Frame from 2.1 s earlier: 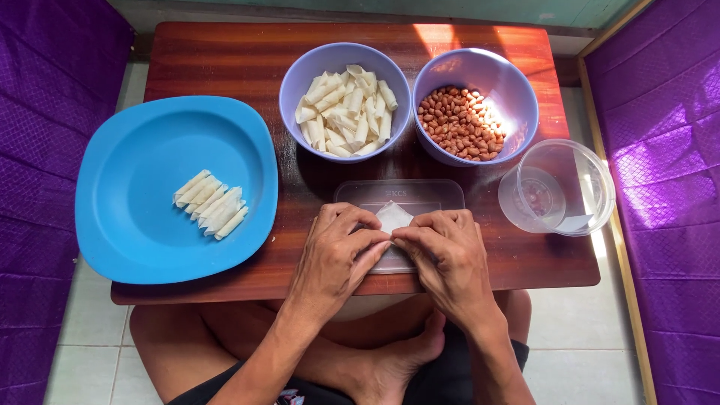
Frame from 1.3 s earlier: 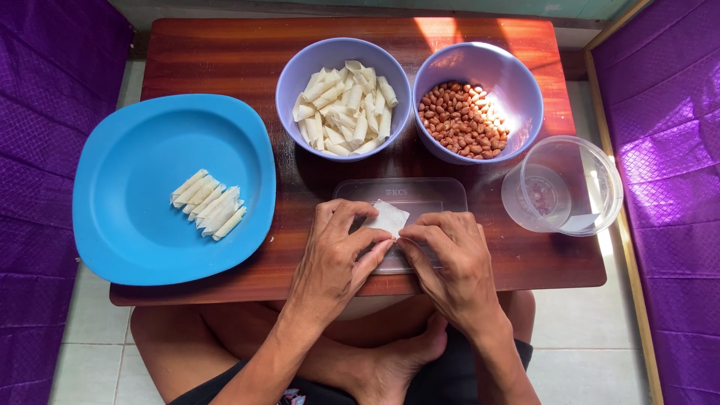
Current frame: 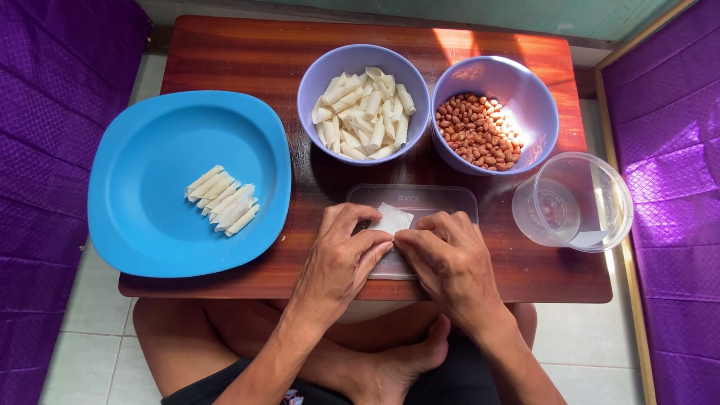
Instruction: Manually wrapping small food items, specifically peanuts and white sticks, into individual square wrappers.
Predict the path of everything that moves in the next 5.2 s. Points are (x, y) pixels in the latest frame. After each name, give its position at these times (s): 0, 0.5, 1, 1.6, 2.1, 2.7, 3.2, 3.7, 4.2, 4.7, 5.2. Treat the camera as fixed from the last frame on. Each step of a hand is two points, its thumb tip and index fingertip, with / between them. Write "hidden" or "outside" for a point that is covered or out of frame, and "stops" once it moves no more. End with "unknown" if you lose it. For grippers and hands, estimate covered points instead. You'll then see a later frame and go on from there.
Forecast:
white wrapper rolled into a stick: (391, 222) (390, 217) (391, 218) (392, 214) (389, 212) (391, 213) (393, 217) (408, 216) (408, 217) (403, 217) (402, 224)
left hand: (393, 242)/(391, 240) (389, 239)/(388, 237) (389, 236)/(388, 235) (389, 233)/(388, 231) (386, 228)/(387, 226) (387, 229)/(387, 224) (401, 231)/(393, 192) (418, 229)/(412, 224) (411, 232)/(404, 224) (408, 230)/(404, 222) (407, 236)/(396, 232)
right hand: (403, 238)/(399, 237) (399, 234)/(399, 232) (403, 235)/(396, 235) (401, 227)/(399, 228) (397, 223)/(395, 224) (397, 222)/(397, 222) (408, 220)/(405, 219) (419, 224)/(409, 224) (417, 232)/(405, 228) (414, 236)/(408, 223) (416, 242)/(402, 233)

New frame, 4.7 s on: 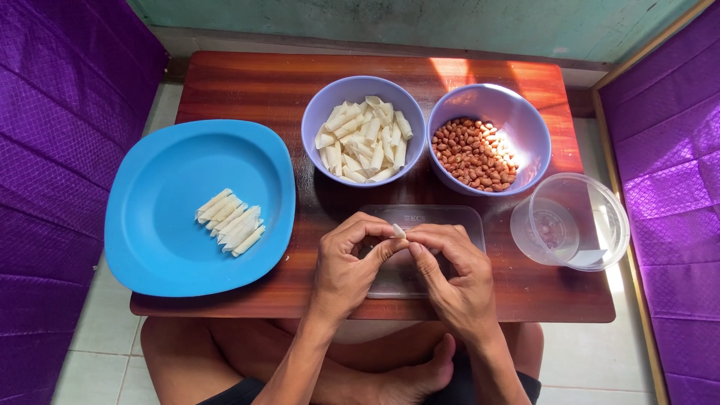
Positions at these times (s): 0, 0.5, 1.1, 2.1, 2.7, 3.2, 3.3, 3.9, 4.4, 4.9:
white wrapper rolled into a stick: (399, 233) (398, 240) (398, 254) (400, 254) (395, 258) (402, 256) stops
left hand: (405, 245)/(401, 238) (404, 252)/(393, 248) (413, 267)/(397, 252) (409, 267)/(410, 255) (411, 268)/(389, 261) (397, 259)/(396, 238) (410, 270)/(410, 251) (401, 256)/(399, 252) (403, 257)/(403, 251) (405, 261)/(404, 256)
right hand: (410, 251)/(404, 239) (412, 257)/(399, 248) (413, 265)/(392, 258) (413, 262)/(404, 260) (410, 271)/(400, 260) (418, 268)/(415, 263) (419, 268)/(416, 261) (433, 251)/(431, 237) (421, 267)/(426, 235) (403, 270)/(406, 248)

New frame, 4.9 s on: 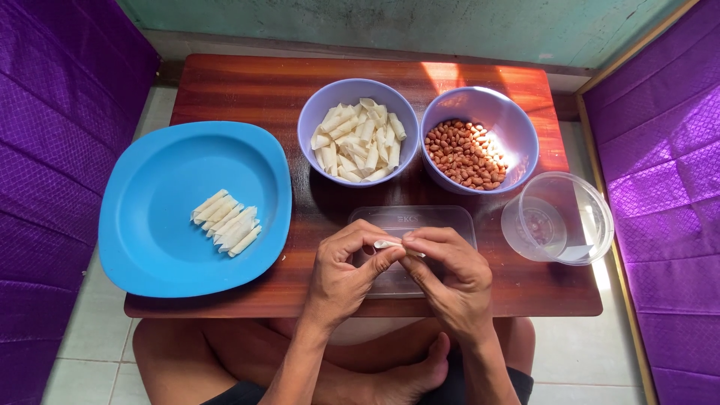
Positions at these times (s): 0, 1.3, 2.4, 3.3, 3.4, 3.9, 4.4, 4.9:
white wrapper rolled into a stick: (397, 247) (173, 193) (182, 186) (203, 189) stops
thin translucent white wrapper: hidden hidden hidden hidden hidden (394, 124) (343, 148) (241, 205)
left hand: (403, 255)/(401, 251) (184, 195)/(190, 186) (185, 178)/(197, 186) (357, 83)/(365, 75) (367, 73)/(376, 65) (389, 129)/(396, 115) (218, 151)/(227, 146) (199, 185)/(208, 186)
right hand: (401, 264)/(404, 243) (193, 184)/(197, 186) (219, 167)/(219, 178) (374, 162)/(380, 145) (382, 156)/(382, 140) (404, 129)/(393, 120) (351, 132)/(332, 133) (253, 193)/(225, 194)

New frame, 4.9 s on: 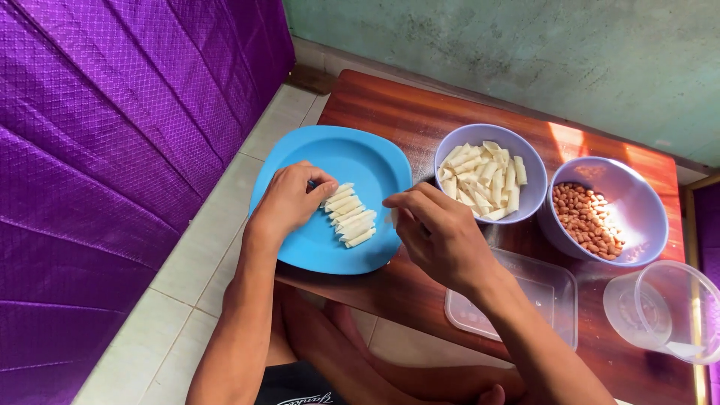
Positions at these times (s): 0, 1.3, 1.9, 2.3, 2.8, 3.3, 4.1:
thin translucent white wrapper: (393, 218) (381, 218) (452, 213) (527, 198) (535, 193) (533, 199) (553, 199)
left hand: (329, 185)/(333, 187) (330, 186)/(335, 188) (340, 173)/(345, 172) (513, 178)/(520, 173) (533, 199)/(540, 182) (533, 221)/(544, 184) (543, 190)/(529, 203)
right hand: (404, 211)/(385, 205) (387, 216)/(373, 207) (464, 203)/(450, 196) (543, 202)/(544, 200) (553, 200)/(547, 199) (555, 200)/(550, 194) (568, 201)/(562, 181)

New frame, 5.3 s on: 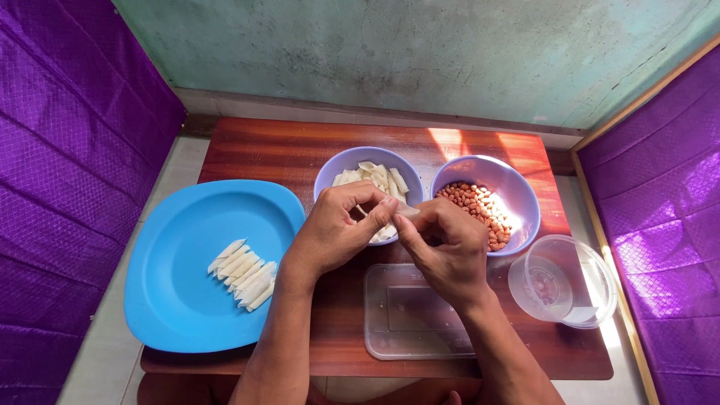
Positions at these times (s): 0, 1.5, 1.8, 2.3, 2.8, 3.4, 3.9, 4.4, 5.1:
thin translucent white wrapper: (405, 210) (412, 205) (406, 207) (435, 261) (439, 269) (482, 261) (509, 271) (442, 248) (425, 201)
left hand: (395, 205)/(393, 218) (398, 189)/(390, 210) (392, 182)/(384, 199) (430, 349)/(420, 336) (414, 377)/(404, 369) (373, 258)/(364, 244) (375, 247)/(372, 242) (424, 227)/(426, 207) (414, 191)/(420, 182)
right hand: (398, 217)/(409, 233) (436, 194)/(429, 180) (432, 199)/(417, 192) (462, 245)/(447, 244) (459, 252)/(446, 248) (504, 244)/(489, 244) (533, 261)/(519, 255) (455, 232)/(449, 221) (437, 203)/(448, 170)

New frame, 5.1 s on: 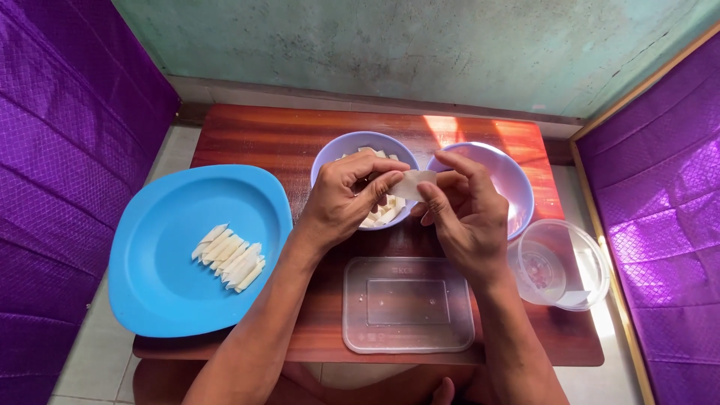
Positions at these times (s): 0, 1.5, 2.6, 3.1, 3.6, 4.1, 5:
thin translucent white wrapper: (413, 185) (410, 198) (410, 194) (409, 188) (400, 203) (396, 204) (418, 281)
left hand: (401, 175)/(408, 166) (396, 200)/(400, 191) (384, 198)/(388, 191) (393, 205)/(388, 169) (389, 195)/(392, 198) (380, 174)/(377, 195) (395, 247)/(387, 271)
right hand: (425, 187)/(437, 153) (416, 200)/(427, 187) (418, 199)/(425, 181) (425, 194)/(434, 177) (405, 207)/(410, 181) (419, 207)/(410, 183) (443, 285)/(432, 267)

